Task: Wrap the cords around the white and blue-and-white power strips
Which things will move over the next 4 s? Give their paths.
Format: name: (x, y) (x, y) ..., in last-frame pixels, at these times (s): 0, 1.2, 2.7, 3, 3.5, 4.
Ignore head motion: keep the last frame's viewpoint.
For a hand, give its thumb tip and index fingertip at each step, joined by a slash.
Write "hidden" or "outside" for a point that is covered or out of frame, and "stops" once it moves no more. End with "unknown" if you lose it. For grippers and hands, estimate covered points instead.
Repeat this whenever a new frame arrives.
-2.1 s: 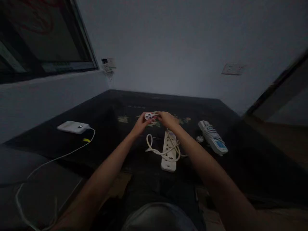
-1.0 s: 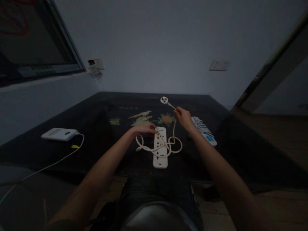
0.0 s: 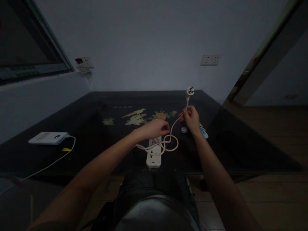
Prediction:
white power strip with cord: (154, 150) (154, 151) (155, 155) (155, 155) (155, 153) (154, 156)
left hand: (168, 132)/(168, 131) (171, 129)/(171, 129) (168, 135)/(175, 129) (171, 138)/(174, 132) (164, 122)/(163, 116) (141, 90)/(139, 84)
right hand: (183, 110)/(185, 110) (182, 111)/(183, 111) (178, 135)/(177, 132) (180, 130)/(174, 130) (173, 140)/(172, 131) (170, 145)/(168, 134)

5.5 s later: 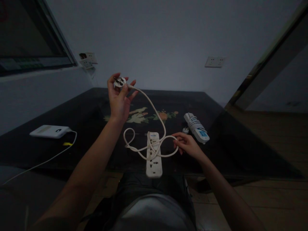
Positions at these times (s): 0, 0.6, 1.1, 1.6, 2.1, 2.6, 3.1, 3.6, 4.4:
left hand: (130, 85)/(121, 72) (138, 90)/(131, 80) (171, 108)/(170, 100) (177, 107)/(175, 102) (156, 158)/(162, 146) (154, 179)/(155, 167) (127, 157)/(130, 150) (132, 158)/(135, 155) (136, 153)/(138, 152)
right hand: (173, 141)/(171, 138) (174, 141)/(171, 136) (169, 134)/(168, 129) (178, 114)/(180, 105) (199, 120)/(202, 118) (233, 137)/(238, 133) (234, 137)/(248, 137) unknown

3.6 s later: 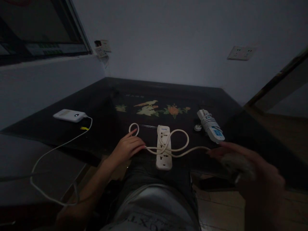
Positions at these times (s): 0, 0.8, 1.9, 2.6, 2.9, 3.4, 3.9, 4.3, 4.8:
left hand: (143, 148)/(145, 146) (148, 144)/(149, 144) (155, 140)/(155, 143) (150, 136)/(146, 134) (151, 140)/(146, 138) (140, 125)/(136, 124) (136, 120)/(131, 119) (135, 117)/(131, 117) (122, 96)/(121, 102)

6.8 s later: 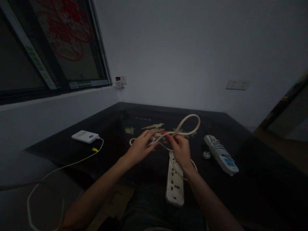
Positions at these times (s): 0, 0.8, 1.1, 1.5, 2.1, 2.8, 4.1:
white power strip with cord: (175, 178) (176, 178) (176, 178) (176, 178) (177, 168) (175, 179) (175, 178)
left hand: (157, 144)/(160, 132) (154, 142)/(158, 141) (154, 145)/(156, 146) (162, 143)/(165, 138) (156, 108)/(156, 103) (118, 99)/(124, 92) (143, 137)/(141, 142)
right hand: (166, 134)/(162, 135) (190, 126)/(187, 124) (210, 105)/(201, 103) (190, 111)/(187, 106) (160, 178)/(152, 172) (147, 156)/(146, 155) (179, 124)/(180, 123)

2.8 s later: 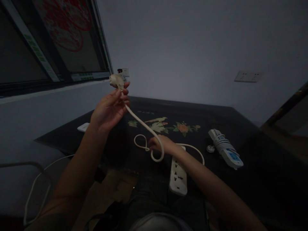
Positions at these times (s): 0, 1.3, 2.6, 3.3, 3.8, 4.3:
left hand: (121, 90)/(127, 82) (146, 130)/(145, 135) (170, 83)/(171, 84) (185, 123)/(179, 122) (162, 73)/(155, 74) (151, 70)/(151, 78)
right hand: (151, 149)/(149, 148) (185, 117)/(185, 116) (208, 106)/(206, 108) (201, 93)/(194, 99) (218, 102)/(208, 110) (235, 100)/(227, 104)

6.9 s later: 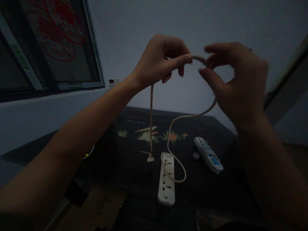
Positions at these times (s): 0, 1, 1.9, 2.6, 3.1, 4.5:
left hand: (195, 60)/(192, 65) (158, 142)/(156, 144) (174, 143)/(175, 143) (157, 159)/(157, 154) (168, 174)/(165, 164) (168, 171)/(160, 155)
right hand: (199, 74)/(202, 52) (247, 90)/(241, 95) (226, 175)/(218, 168) (225, 192)/(223, 182) (173, 176)/(172, 168) (180, 184)/(176, 173)

